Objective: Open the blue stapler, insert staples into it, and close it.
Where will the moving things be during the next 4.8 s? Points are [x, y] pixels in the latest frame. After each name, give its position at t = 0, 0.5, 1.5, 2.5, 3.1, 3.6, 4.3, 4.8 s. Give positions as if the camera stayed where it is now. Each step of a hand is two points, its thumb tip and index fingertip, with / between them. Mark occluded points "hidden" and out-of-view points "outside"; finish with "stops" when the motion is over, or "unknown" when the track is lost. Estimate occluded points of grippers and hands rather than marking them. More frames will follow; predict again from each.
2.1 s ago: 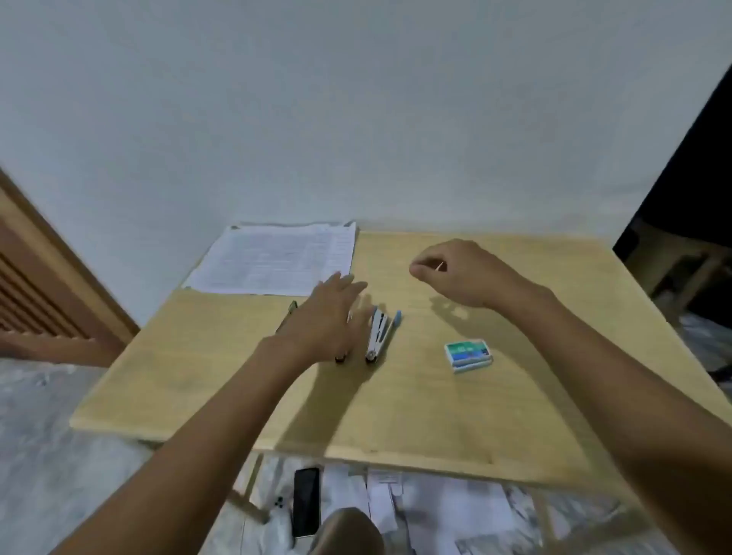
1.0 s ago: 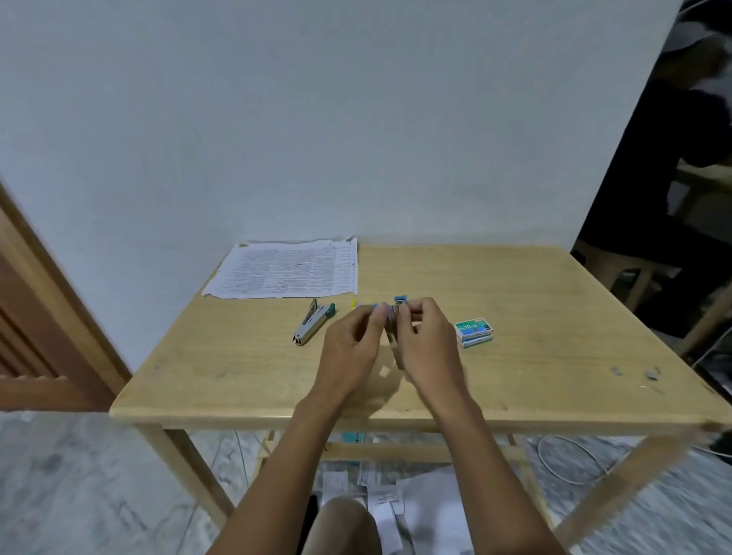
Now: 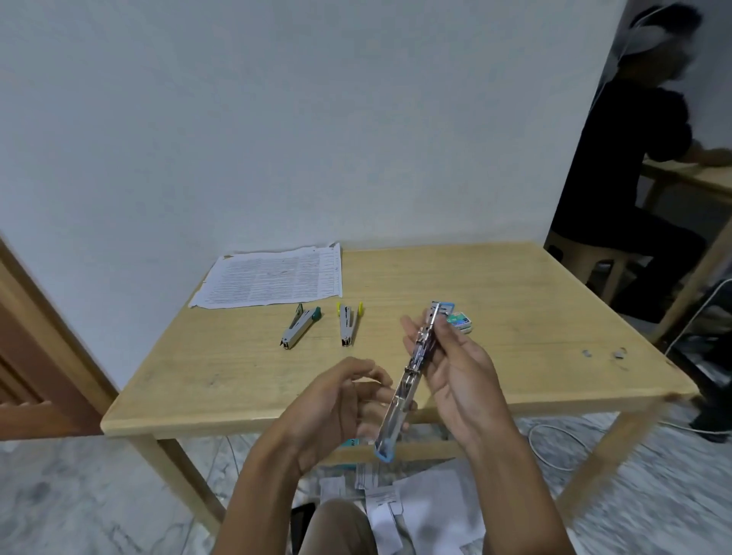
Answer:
blue stapler: [413, 375] [383, 396] [372, 390] [379, 335] [396, 336] [346, 355] [366, 346] [368, 339]
left hand: [384, 363]/[394, 384] [388, 341]/[402, 355] [367, 334]/[405, 348] [377, 333]/[381, 352] [393, 336]/[392, 347] [358, 309]/[367, 332] [357, 338]/[352, 350] [358, 331]/[355, 336]
right hand: [434, 319]/[418, 314] [403, 325]/[403, 305] [374, 351]/[370, 320] [396, 342]/[369, 331] [399, 346]/[387, 330] [413, 345]/[404, 331] [410, 294]/[403, 288] [446, 323]/[446, 309]

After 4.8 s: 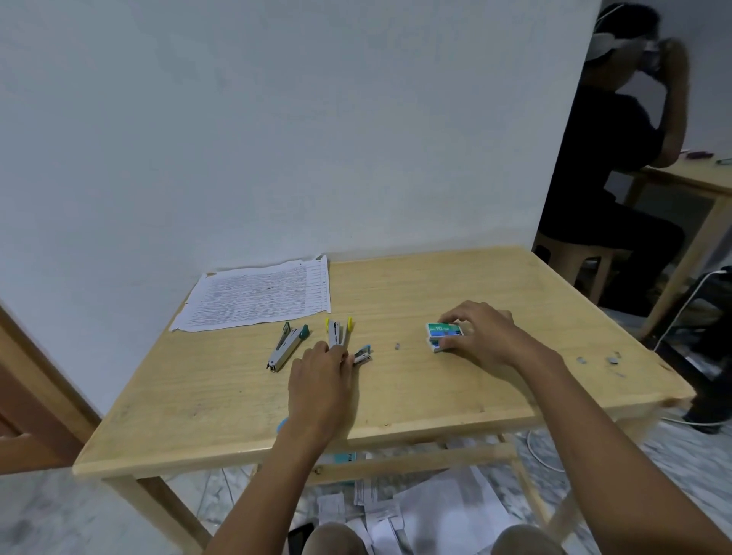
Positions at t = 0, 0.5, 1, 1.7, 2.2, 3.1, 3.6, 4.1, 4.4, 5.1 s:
blue stapler: [359, 357] [321, 383] stops
green and blue staple box: [445, 332] [434, 382] [432, 382] [428, 381] [432, 387] [424, 389] [421, 389] [422, 388] [421, 388] [430, 388]
left hand: [348, 349]/[345, 354] [438, 387]/[420, 356] [426, 386]/[418, 364] [425, 387]/[417, 364] [420, 388]/[416, 368] stops
right hand: [439, 336]/[438, 321] [428, 389]/[423, 366] [442, 388]/[450, 376] [434, 385]/[438, 379] [437, 393]/[435, 373] [417, 382]/[414, 381] [419, 386]/[408, 383] [422, 383]/[422, 382] [420, 385]/[404, 382] [424, 388]/[413, 376]

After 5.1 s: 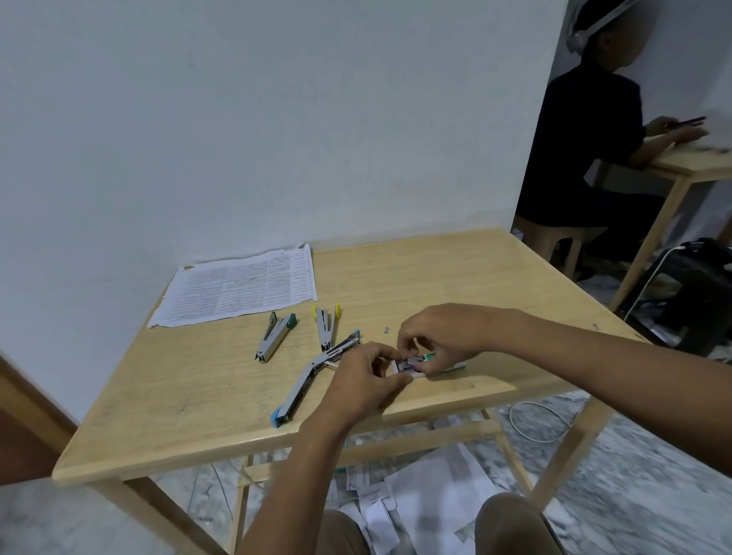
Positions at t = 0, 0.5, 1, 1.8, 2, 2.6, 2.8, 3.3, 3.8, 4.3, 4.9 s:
blue stapler: [313, 370] [313, 370] [313, 370] [339, 341] [302, 367] [322, 385] [322, 388] [319, 389] [319, 392] stops
strip of staples: hidden [417, 340] [429, 332] [428, 360] [415, 348] [340, 348] [338, 349] [336, 348] [334, 352] [337, 356] hidden
left hand: [411, 370]/[402, 354] [412, 371]/[402, 356] [410, 357]/[402, 337] [333, 349]/[318, 365] [317, 331]/[310, 348] [332, 350]/[340, 370] [334, 355]/[350, 364] [332, 354]/[347, 362] [334, 356]/[345, 368] [336, 361]/[350, 360] [338, 360]/[351, 366]
right hand: [416, 368]/[404, 357] [413, 347]/[410, 339] [431, 329]/[430, 328] [430, 354]/[430, 351] [419, 340]/[418, 339] [345, 344]/[342, 342] [341, 347]/[337, 345] [341, 345]/[337, 344] [337, 351]/[333, 344] [340, 352]/[340, 351] [351, 373]/[337, 362]

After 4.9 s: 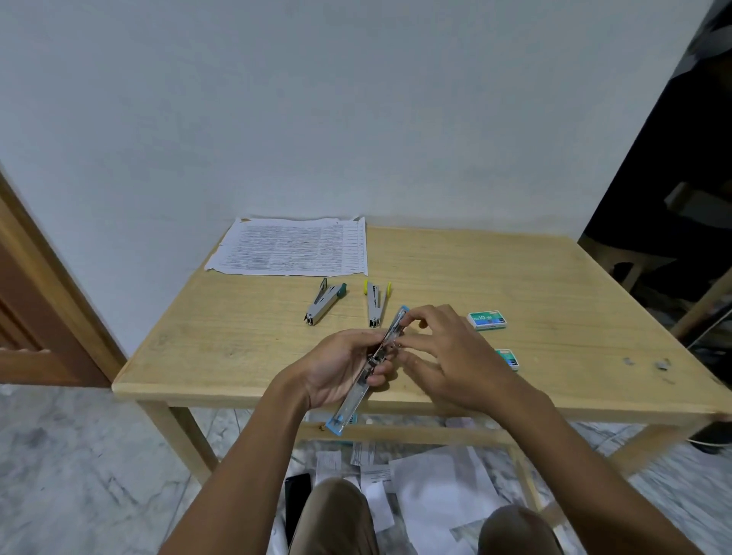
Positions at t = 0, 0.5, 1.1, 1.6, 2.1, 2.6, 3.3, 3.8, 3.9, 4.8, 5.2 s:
left hand: [389, 338]/[403, 346] [390, 340]/[397, 340] [388, 342]/[399, 335] [395, 347]/[404, 339] [393, 338]/[398, 349] [385, 334]/[401, 336] [380, 330]/[396, 347] [380, 328]/[400, 338] [382, 329]/[394, 345] [380, 328]/[392, 343] [370, 323]/[385, 325]
right hand: [401, 353]/[387, 339] [406, 343]/[396, 329] [408, 337]/[393, 326] [419, 315]/[410, 316] [403, 333]/[397, 317] [404, 316]/[400, 310] [382, 348]/[384, 349] [388, 341]/[385, 336] [386, 337]/[384, 333] [392, 327]/[387, 317] [345, 428]/[362, 370]

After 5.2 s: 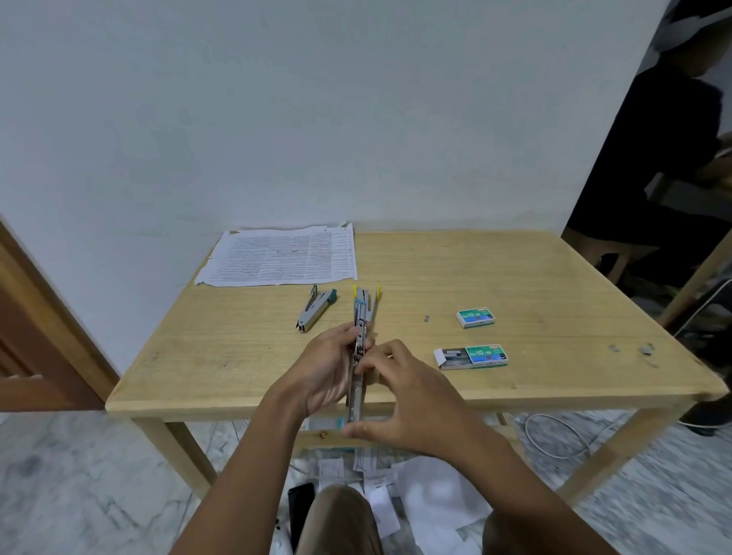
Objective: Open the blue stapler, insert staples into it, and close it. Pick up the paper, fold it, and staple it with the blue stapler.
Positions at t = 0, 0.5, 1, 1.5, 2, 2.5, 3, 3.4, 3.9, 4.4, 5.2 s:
blue stapler: [358, 357] [361, 333] [373, 327] [381, 324] [404, 258] [382, 240] [391, 247] [408, 249] [452, 260] [446, 269] [476, 212]
printed paper sheet: [282, 256] [282, 256] [282, 256] [282, 256] [282, 256] [283, 252] [259, 229] [277, 157] [347, 216] [336, 163] [362, 266]
left hand: [361, 327]/[375, 328] [358, 322]/[372, 324] [371, 325]/[395, 324] [375, 324]/[394, 333] [254, 263]/[222, 271] [254, 273]/[209, 280] [216, 222]/[211, 217] [220, 124]/[225, 109] [253, 143]/[248, 133] [301, 181]/[301, 167] [271, 234]/[279, 228]
right hand: [340, 431]/[355, 373] [373, 376]/[369, 355] [386, 294]/[370, 309] [386, 292]/[379, 308] [380, 239]/[393, 265] [359, 225]/[365, 247] [361, 239]/[371, 257] [370, 220]/[371, 256] [412, 249]/[431, 252] [403, 250]/[444, 222] [446, 200]/[440, 196]

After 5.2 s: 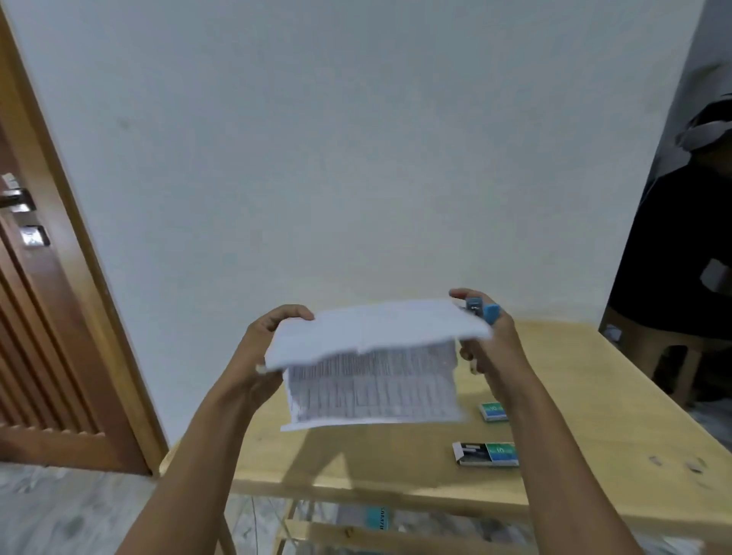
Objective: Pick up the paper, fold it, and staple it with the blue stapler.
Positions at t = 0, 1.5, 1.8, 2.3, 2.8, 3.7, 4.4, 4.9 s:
blue stapler: [480, 315] [403, 444] [390, 447] [380, 442] [381, 444] [394, 441] [410, 433] [405, 444]
printed paper sheet: [375, 360] [360, 355] [353, 356] [349, 360] [355, 366] [373, 373] [386, 370] [383, 374]
left hand: [307, 328]/[314, 324] [365, 370]/[368, 364] [358, 365]/[360, 361] [367, 365]/[369, 369] [373, 373]/[373, 374] [377, 382]/[381, 388] [419, 435]/[410, 433] [412, 426]/[408, 444]
right hand: [454, 304]/[448, 300] [398, 397]/[385, 411] [383, 404]/[374, 413] [372, 402]/[364, 404] [377, 401]/[360, 395] [394, 397]/[376, 394] [404, 392]/[390, 390] [396, 396]/[387, 393]

